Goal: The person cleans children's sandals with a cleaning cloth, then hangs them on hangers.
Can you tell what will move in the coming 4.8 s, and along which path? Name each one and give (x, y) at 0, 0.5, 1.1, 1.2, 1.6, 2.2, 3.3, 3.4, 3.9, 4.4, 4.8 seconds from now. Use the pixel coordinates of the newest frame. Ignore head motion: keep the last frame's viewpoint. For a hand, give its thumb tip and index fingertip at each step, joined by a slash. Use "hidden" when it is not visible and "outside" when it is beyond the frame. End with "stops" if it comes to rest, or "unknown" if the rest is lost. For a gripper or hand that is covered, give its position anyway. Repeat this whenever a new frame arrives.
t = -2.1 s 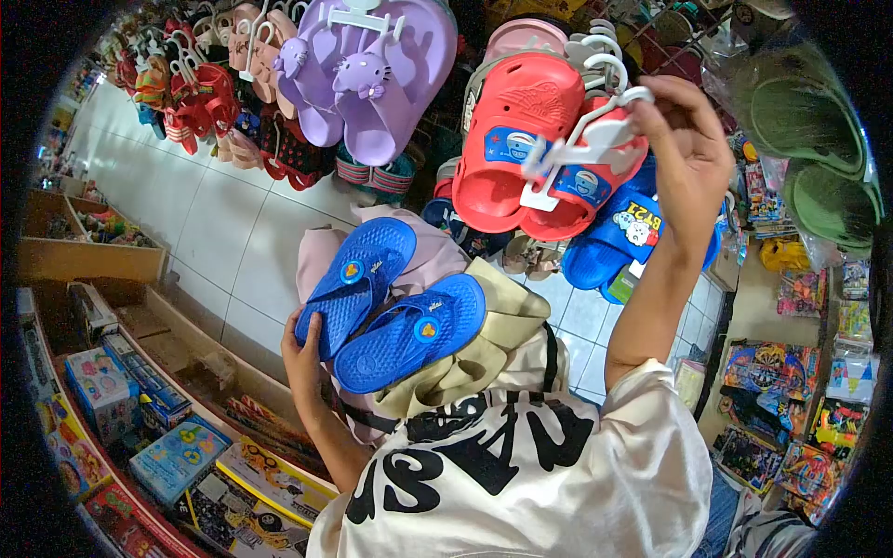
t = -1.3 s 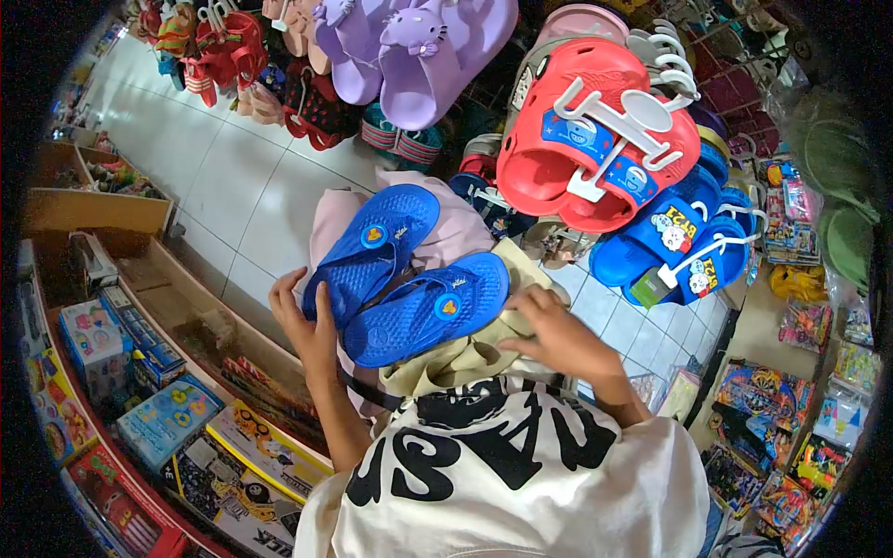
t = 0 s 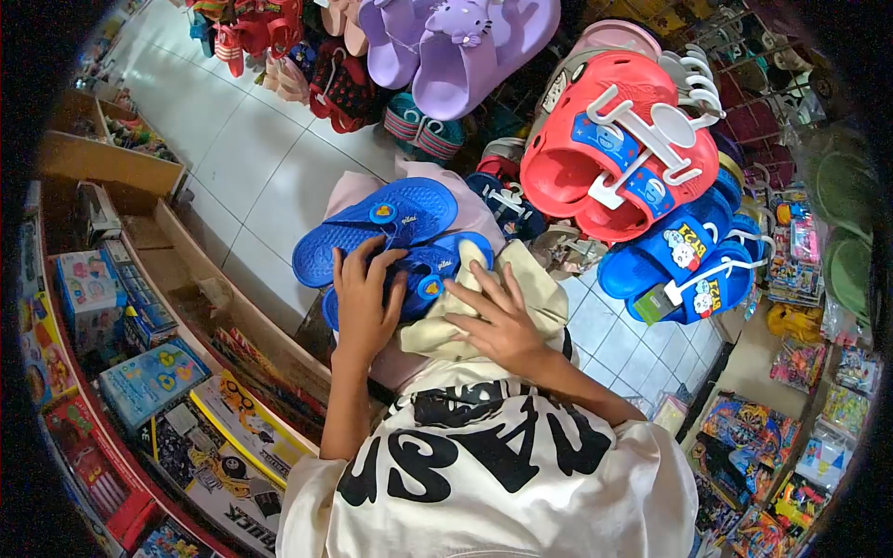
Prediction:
cream cleaning cloth: (491, 307) (499, 316) (501, 301) (506, 302) (558, 312) (525, 289) (524, 291) (521, 289) (520, 292) (527, 293) (520, 282)
left hand: (399, 275)/(399, 252) (469, 357)/(478, 317) (481, 319)/(478, 278) (499, 337)/(483, 285) (519, 352)/(519, 314) (457, 346)/(466, 320) (411, 283)/(435, 252) (414, 280)/(436, 250) (421, 299)/(439, 278) (445, 304)/(441, 286) (431, 303)/(426, 299)
right hand: (459, 345)/(448, 314) (523, 339)/(521, 315) (534, 323)/(528, 305) (532, 325)/(525, 303) (623, 353)/(624, 327) (514, 281)/(514, 248) (474, 318)/(459, 285) (467, 311)/(463, 266) (487, 292)/(471, 269) (504, 307)/(493, 287) (463, 315)/(444, 294)

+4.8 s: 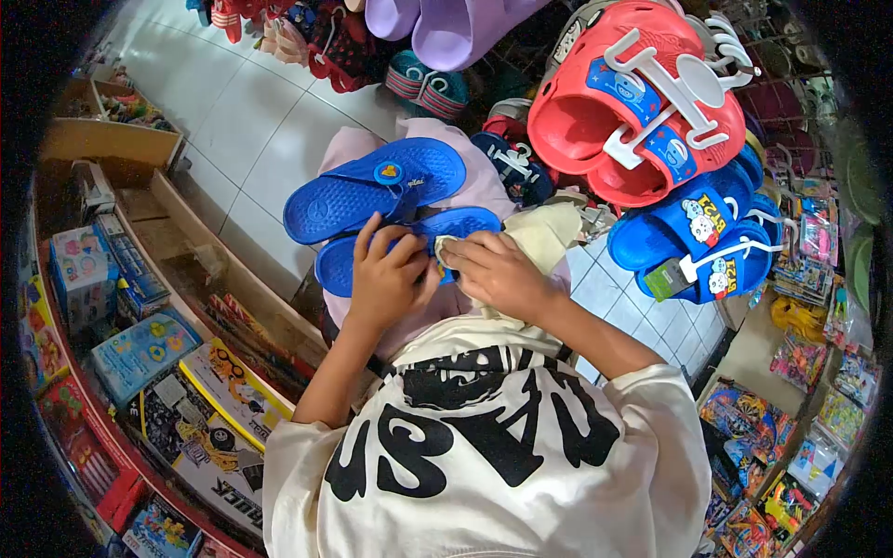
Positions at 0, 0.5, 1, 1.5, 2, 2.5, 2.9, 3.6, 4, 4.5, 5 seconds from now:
cream cleaning cloth: (525, 244) (531, 246) (525, 242) (522, 239) (516, 230) (522, 229) (520, 227) (522, 224) (520, 225) (515, 226) (512, 226)
left hand: (427, 264)/(422, 260) (430, 269)/(421, 268) (428, 257)/(417, 260) (424, 261)/(418, 251) (436, 275)/(420, 275) (437, 280)/(439, 257) (435, 277)/(432, 259) (437, 263)/(431, 242) (427, 261)/(424, 234) (433, 267)/(429, 236) (423, 256)/(415, 216)
right hand: (462, 278)/(441, 255) (473, 268)/(463, 245) (472, 235)/(457, 213) (468, 256)/(443, 231) (461, 254)/(447, 240) (476, 264)/(457, 243) (465, 268)/(443, 248) (463, 252)/(453, 238) (459, 262)/(444, 231) (476, 269)/(451, 241) (457, 269)/(437, 244)

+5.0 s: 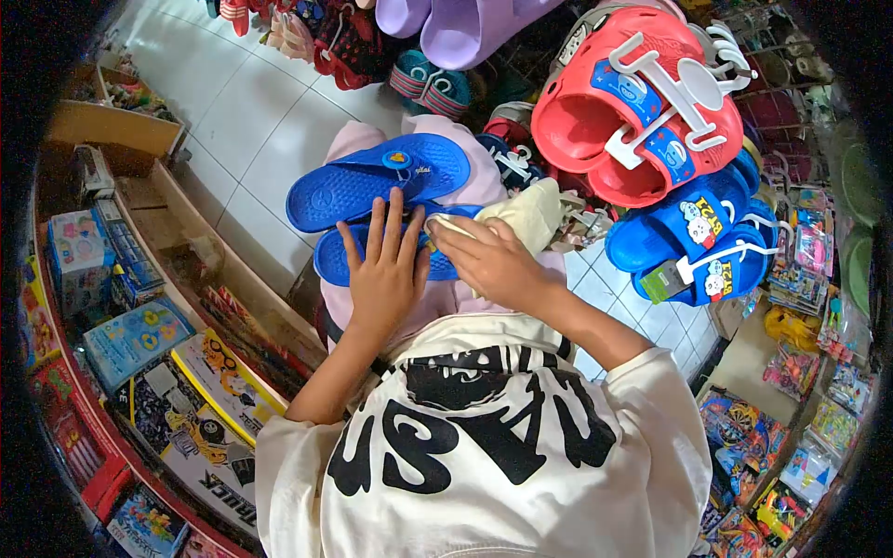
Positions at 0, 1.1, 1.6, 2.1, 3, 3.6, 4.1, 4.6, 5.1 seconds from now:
blue flip-flop, left foot: (377, 180) (377, 180) (377, 180) (377, 180) (377, 180) (377, 180) (339, 208) (350, 206) (351, 204)
blue flip-flop, right foot: (405, 246) (406, 243) (410, 248) (393, 251) (370, 265) (374, 273) (383, 270) stops
cream cleaning cloth: (512, 223) (522, 227) (530, 215) (498, 203) (461, 203) (468, 203) (446, 169) (440, 155) (461, 183)
left hand: (423, 251)/(416, 210) (432, 248)/(409, 234) (440, 256)/(412, 244) (425, 257)/(402, 247) (390, 257)/(369, 225) (389, 264)/(377, 270) (364, 212)/(356, 195) (372, 215)/(368, 197) (380, 219)/(363, 190)
right hand: (456, 265)/(437, 239) (433, 255)/(435, 239) (474, 252)/(461, 237) (432, 255)/(421, 237) (432, 251)/(401, 225) (424, 278)/(407, 263) (392, 198)/(375, 179) (384, 195)/(354, 172) (436, 192)/(410, 167)

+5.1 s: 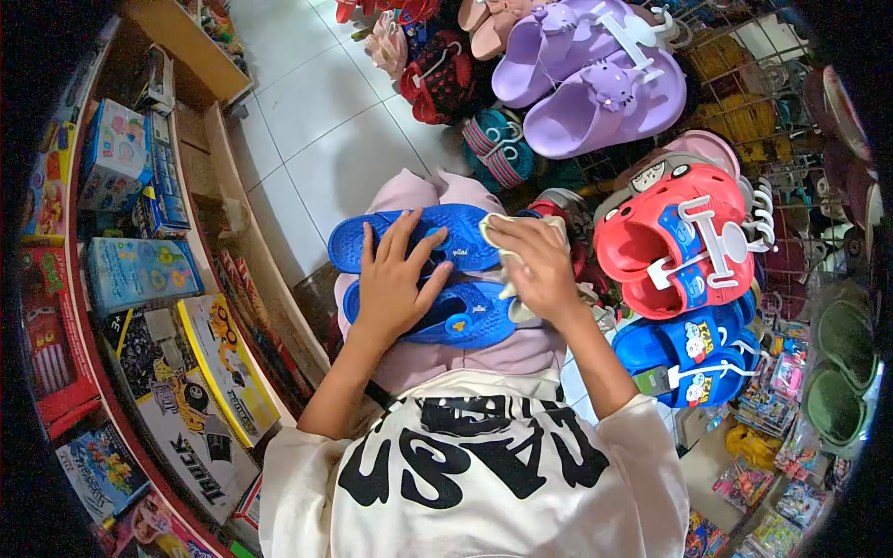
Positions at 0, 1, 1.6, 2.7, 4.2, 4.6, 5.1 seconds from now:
cream cleaning cloth: (529, 261) (519, 255) (518, 248) (488, 221) (520, 255) (521, 258) (534, 301)
left hand: (447, 265)/(441, 234) (445, 251)/(441, 212) (444, 280)/(419, 228) (440, 281)/(407, 232) (451, 224)/(446, 200) (459, 233)/(448, 207) (436, 308)/(443, 289)
right hand: (505, 261)/(492, 232) (485, 272)/(472, 258) (479, 242)/(465, 225) (421, 235)/(413, 224) (466, 268)/(454, 252) (484, 267)/(473, 254) (508, 312)/(492, 286)

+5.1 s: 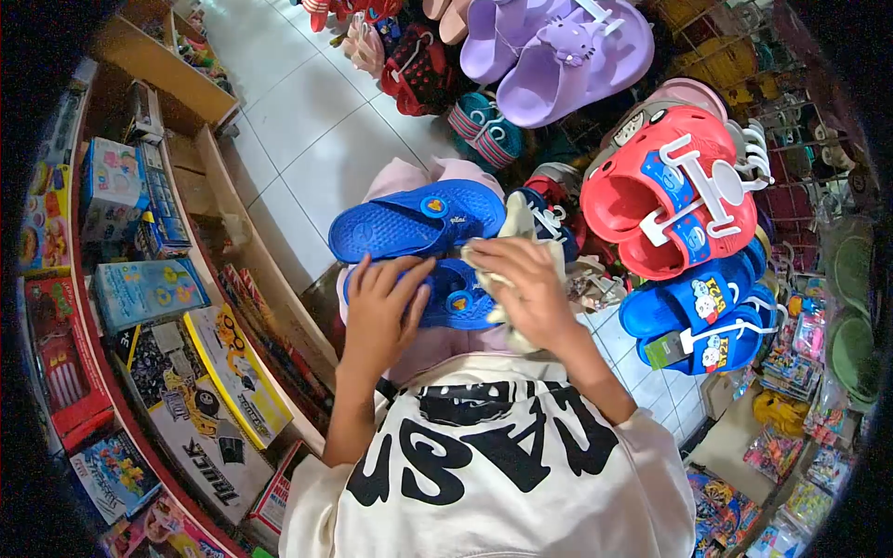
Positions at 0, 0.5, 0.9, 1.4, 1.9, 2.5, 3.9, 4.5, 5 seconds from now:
blue flip-flop, left foot: (416, 219) (416, 219) (416, 219) (416, 219) (416, 219) (410, 230) (423, 250) (423, 247) (421, 277)
blue flip-flop, right foot: (430, 293) (427, 298) (429, 299) (427, 295) (427, 296) (448, 289) (490, 239) (487, 239) (475, 250)
cream cleaning cloth: (522, 271) (529, 267) (529, 267) (529, 275) (533, 266) (551, 319) (538, 305) (543, 297) (546, 306)
left hand: (424, 289)/(428, 269) (420, 305)/(424, 291) (425, 303)/(425, 295) (408, 314)/(393, 282) (401, 305)/(391, 279) (437, 263)/(462, 185) (460, 217)/(468, 174) (402, 215)/(476, 185) (392, 251)/(469, 214)
right hand: (497, 285)/(477, 260) (491, 301)/(478, 292) (498, 324)/(482, 315) (501, 336)/(476, 321) (507, 332)/(493, 324) (552, 316)/(532, 305) (528, 304)/(508, 295) (530, 303)/(509, 295) (537, 298)/(516, 292)

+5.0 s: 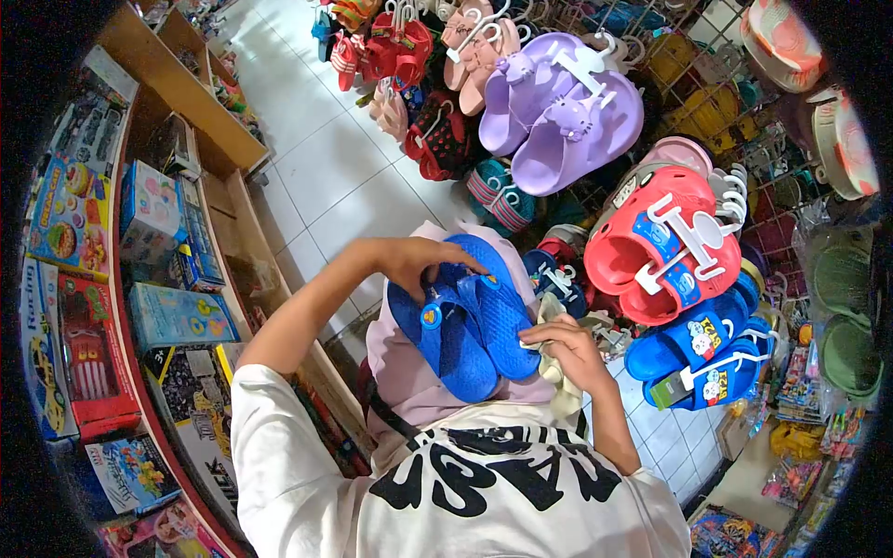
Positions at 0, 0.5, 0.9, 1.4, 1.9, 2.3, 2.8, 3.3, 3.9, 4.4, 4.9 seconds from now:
white plastic sandal hanger: (692, 237) (692, 237) (692, 237) (692, 237) (692, 237) (692, 237) (692, 237) (694, 245) (527, 253) (444, 246) (416, 238)
blue flip-flop, left foot: (444, 331) (453, 340) (474, 337) (476, 340) (459, 344) (453, 339) (436, 318) (424, 317) (425, 287) (423, 295) (410, 302)
blue flip-flop, right foot: (493, 306) (461, 272) (454, 271) (462, 273) (438, 278) (434, 282) (490, 293) (473, 287) stops
cream cleaning cloth: (557, 357) (575, 351) (582, 336) (558, 328) (515, 265) (532, 312) (501, 381) stops
left hand: (419, 306)/(487, 274) (412, 326)/(439, 266) (431, 344)/(434, 281) (461, 326)/(468, 295) (438, 335)/(432, 297) (431, 334)/(421, 305) (433, 292)/(466, 271) (413, 302)/(401, 278) (418, 299)/(427, 269) (433, 310)/(435, 297) (399, 206)/(395, 192)
right hand: (547, 347)/(528, 342) (584, 342)/(560, 323) (599, 326)/(588, 290) (531, 377)/(516, 355) (473, 304)/(455, 279) (522, 295)/(513, 286) (711, 268)/(735, 255) (722, 243)/(738, 222) (555, 248)/(558, 201) (452, 223)/(441, 195) (430, 232)/(415, 198)

